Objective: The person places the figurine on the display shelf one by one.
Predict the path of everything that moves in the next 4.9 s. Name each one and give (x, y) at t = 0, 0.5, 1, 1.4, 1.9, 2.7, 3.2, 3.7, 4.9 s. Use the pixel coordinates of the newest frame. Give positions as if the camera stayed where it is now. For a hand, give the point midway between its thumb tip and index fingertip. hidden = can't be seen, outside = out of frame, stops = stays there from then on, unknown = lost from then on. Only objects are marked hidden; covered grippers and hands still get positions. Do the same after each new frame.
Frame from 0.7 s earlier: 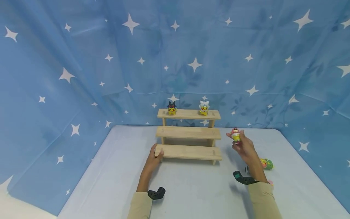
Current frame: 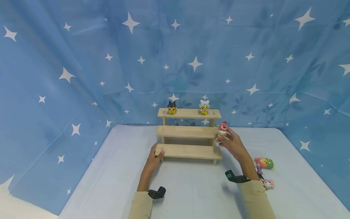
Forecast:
pink bear ice-cream figurine: (223, 130) (212, 127) (189, 126) (182, 126) (177, 125) (173, 124) stops
right hand: (222, 132) (212, 129) (190, 127) (183, 128) (178, 127) (174, 125) stops

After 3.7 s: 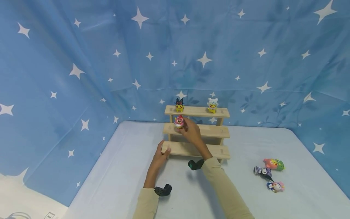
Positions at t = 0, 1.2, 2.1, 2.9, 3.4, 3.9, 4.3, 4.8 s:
right hand: (181, 126) (181, 125) (188, 129) (212, 132) (246, 136) (270, 149) (277, 159) (279, 162)

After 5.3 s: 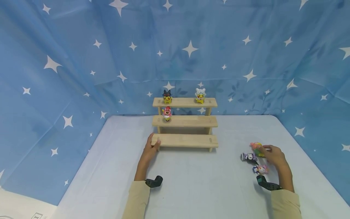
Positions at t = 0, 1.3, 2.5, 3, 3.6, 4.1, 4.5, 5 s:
pink-hooded yellow and green figurine: (258, 150) (259, 136) (207, 119) (201, 117) stops
right hand: (266, 147) (264, 137) (211, 118) (204, 117) stops

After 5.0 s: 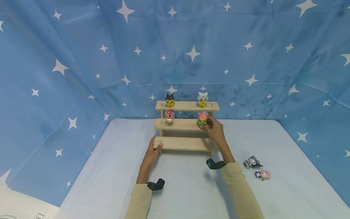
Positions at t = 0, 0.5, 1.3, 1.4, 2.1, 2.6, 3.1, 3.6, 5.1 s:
purple and black Kuromi figurine: (252, 162) (252, 162) (252, 162) (252, 162) (252, 162) (251, 161) (250, 156) (245, 156) (211, 145)
right hand: (205, 122) (205, 122) (213, 125) (217, 126) (246, 150) (254, 159) (250, 156) (245, 156) (212, 145)

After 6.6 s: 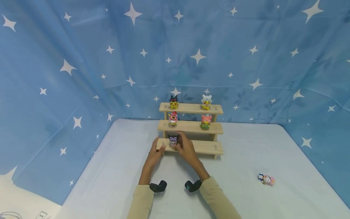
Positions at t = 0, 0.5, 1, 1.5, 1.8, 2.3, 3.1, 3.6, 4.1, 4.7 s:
right hand: (176, 139) (176, 142) (175, 144) (175, 144) (175, 144) (175, 144) (179, 144) (186, 145) (196, 148) (215, 149)

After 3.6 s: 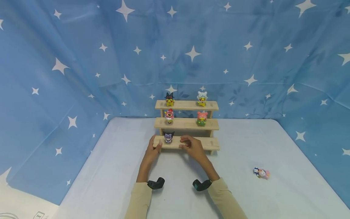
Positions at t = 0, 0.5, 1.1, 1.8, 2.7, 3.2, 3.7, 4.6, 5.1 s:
pink, white and blue Hello Kitty figurine: (261, 173) (261, 173) (261, 173) hidden (251, 162) (244, 157) (238, 149) (216, 141) (203, 141)
right hand: (182, 142) (192, 145) (211, 146) (251, 161) (251, 165) (244, 159) (238, 148) (217, 141) (205, 141)

